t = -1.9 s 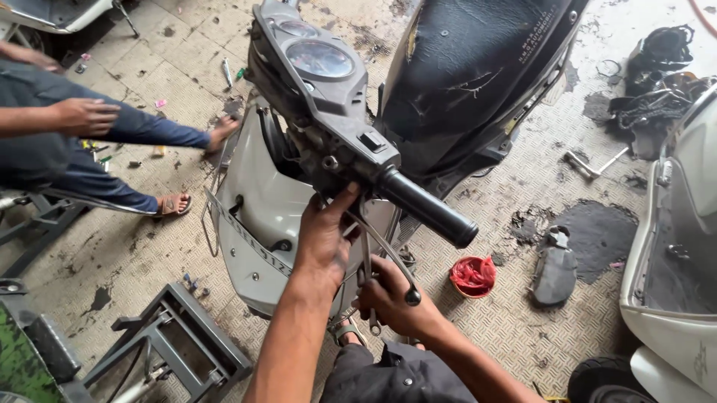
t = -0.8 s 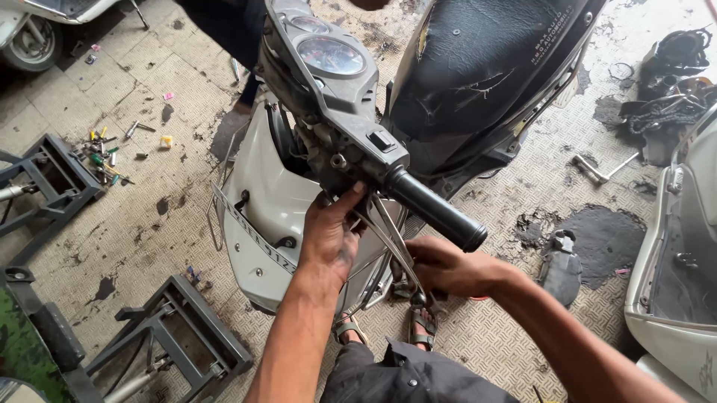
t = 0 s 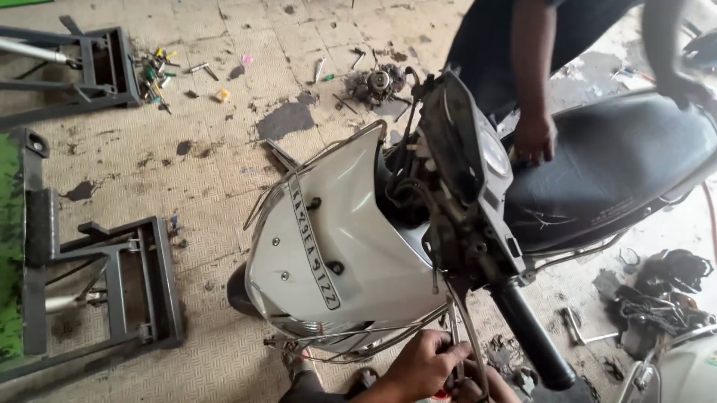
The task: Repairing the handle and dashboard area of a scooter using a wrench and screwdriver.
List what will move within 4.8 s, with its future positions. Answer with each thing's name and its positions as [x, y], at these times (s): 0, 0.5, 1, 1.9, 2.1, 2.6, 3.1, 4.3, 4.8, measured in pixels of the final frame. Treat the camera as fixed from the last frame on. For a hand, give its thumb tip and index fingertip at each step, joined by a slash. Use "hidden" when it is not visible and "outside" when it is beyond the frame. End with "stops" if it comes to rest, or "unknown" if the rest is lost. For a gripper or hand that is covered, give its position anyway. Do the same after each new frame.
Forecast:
silver double-ended ring wrench: [454, 338] [334, 340] [330, 356] [358, 337] [356, 332] [345, 324] [355, 308] [377, 322] [398, 368]
ball-tipped metal brake lever: [468, 328] [425, 325] [430, 329] [426, 319] [445, 311] [440, 335] [440, 337] [437, 336] [414, 332]
left hand: [465, 356]/[449, 359] [332, 314]/[350, 327] [325, 333]/[341, 344] [364, 312]/[373, 325] [364, 310]/[371, 324] [355, 307]/[357, 324] [373, 297]/[373, 315] [381, 308]/[395, 321] [423, 331]/[433, 337]
right hand: [465, 390]/[460, 367] [488, 330]/[469, 320] [506, 318]/[497, 308] [481, 310]/[459, 293] [501, 322]/[449, 307] [474, 371]/[458, 364] [451, 389]/[446, 391] [446, 368]/[432, 367] [403, 345]/[397, 351]

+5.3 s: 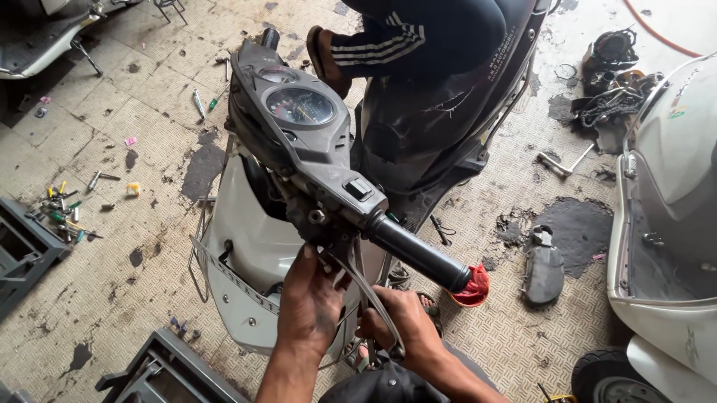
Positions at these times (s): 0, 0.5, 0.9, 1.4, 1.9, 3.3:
silver double-ended ring wrench: [364, 302] [369, 298] [370, 298] [379, 308] [387, 306] [322, 358]
ball-tipped metal brake lever: [374, 298] [374, 298] [374, 298] [374, 298] [374, 298] [376, 269]
left hand: [309, 249]/[329, 237] [337, 238]/[329, 218] [344, 238]/[333, 219] [341, 241]/[334, 222] [340, 240]/[337, 228] [303, 342]/[334, 336]
right hand: [366, 307]/[365, 315] [367, 323]/[371, 310] [365, 308]/[364, 305] [381, 308]/[374, 305] [394, 305]/[385, 310] [444, 252]/[384, 261]

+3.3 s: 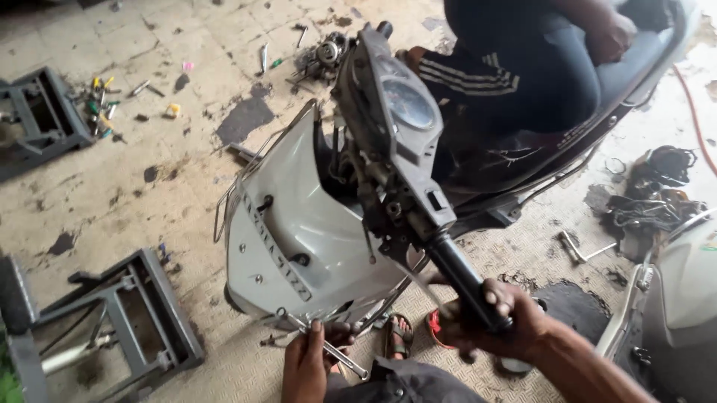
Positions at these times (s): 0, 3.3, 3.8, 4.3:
silver double-ended ring wrench: [325, 345] hidden [250, 114] [312, 78]

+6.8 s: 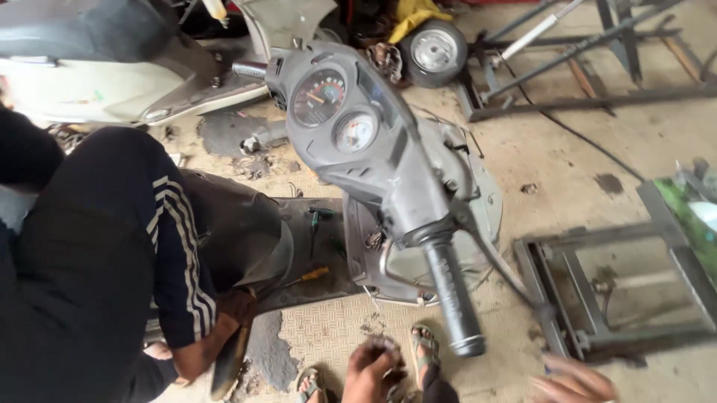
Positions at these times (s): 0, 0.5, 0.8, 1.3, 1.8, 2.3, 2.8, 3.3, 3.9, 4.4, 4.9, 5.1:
left hand: [393, 356]/[391, 350] [408, 336]/[416, 337] [390, 333]/[399, 332] [381, 324]/[385, 311] [373, 322]/[381, 321] [374, 310]/[381, 307] [375, 309]/[381, 312] [377, 306]/[382, 301] [373, 306]/[379, 299] [376, 311]/[383, 303] [371, 315]/[379, 305] [374, 311]/[386, 303]
right hand: [518, 397]/[517, 375] outside outside outside outside outside outside outside outside outside outside outside

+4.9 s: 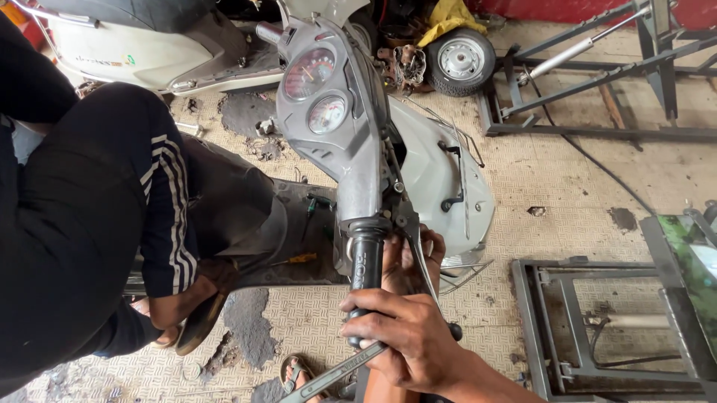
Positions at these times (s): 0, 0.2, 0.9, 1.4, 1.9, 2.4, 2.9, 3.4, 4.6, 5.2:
silver double-ended ring wrench: [336, 373] [336, 369] [342, 368] [337, 360] [338, 362] [342, 361] [350, 359] [350, 361] [440, 325] [396, 329]
left hand: [386, 238]/[394, 230] [389, 237]/[400, 231] [388, 231]/[401, 223] [392, 237]/[403, 226] [392, 234]/[403, 225] [397, 236]/[409, 226] [489, 275]/[513, 263] [377, 280]/[402, 274] [390, 287]/[374, 273] [390, 288]/[369, 268]
right hand: [364, 353]/[350, 329] [369, 348]/[354, 326] [372, 351]/[357, 327] [375, 344]/[361, 322] [375, 343]/[362, 323] [373, 346]/[362, 324] [378, 346]/[366, 324] [382, 338]/[368, 325] [435, 346]/[435, 347] [392, 340]/[385, 334]

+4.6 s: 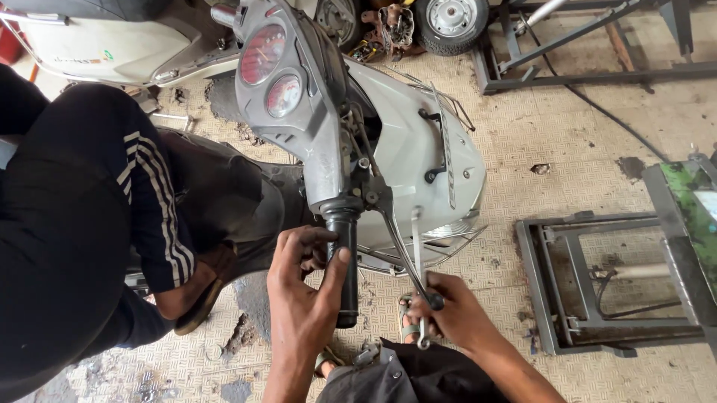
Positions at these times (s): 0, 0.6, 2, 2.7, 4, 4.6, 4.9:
silver double-ended ring wrench: [420, 278] [372, 288] [386, 289] hidden [384, 278] [383, 287] [398, 277]
left hand: [344, 251]/[328, 239] [345, 252]/[324, 234] [352, 243]/[364, 189] [354, 253]/[365, 197] [359, 243]/[369, 192] [359, 250]/[367, 198] [357, 252]/[365, 198]
right hand: [416, 299]/[416, 300] [367, 300]/[361, 294] [383, 299]/[381, 289] [423, 252]/[406, 241] [381, 290]/[383, 285] [375, 289]/[374, 281] [389, 285]/[383, 266]

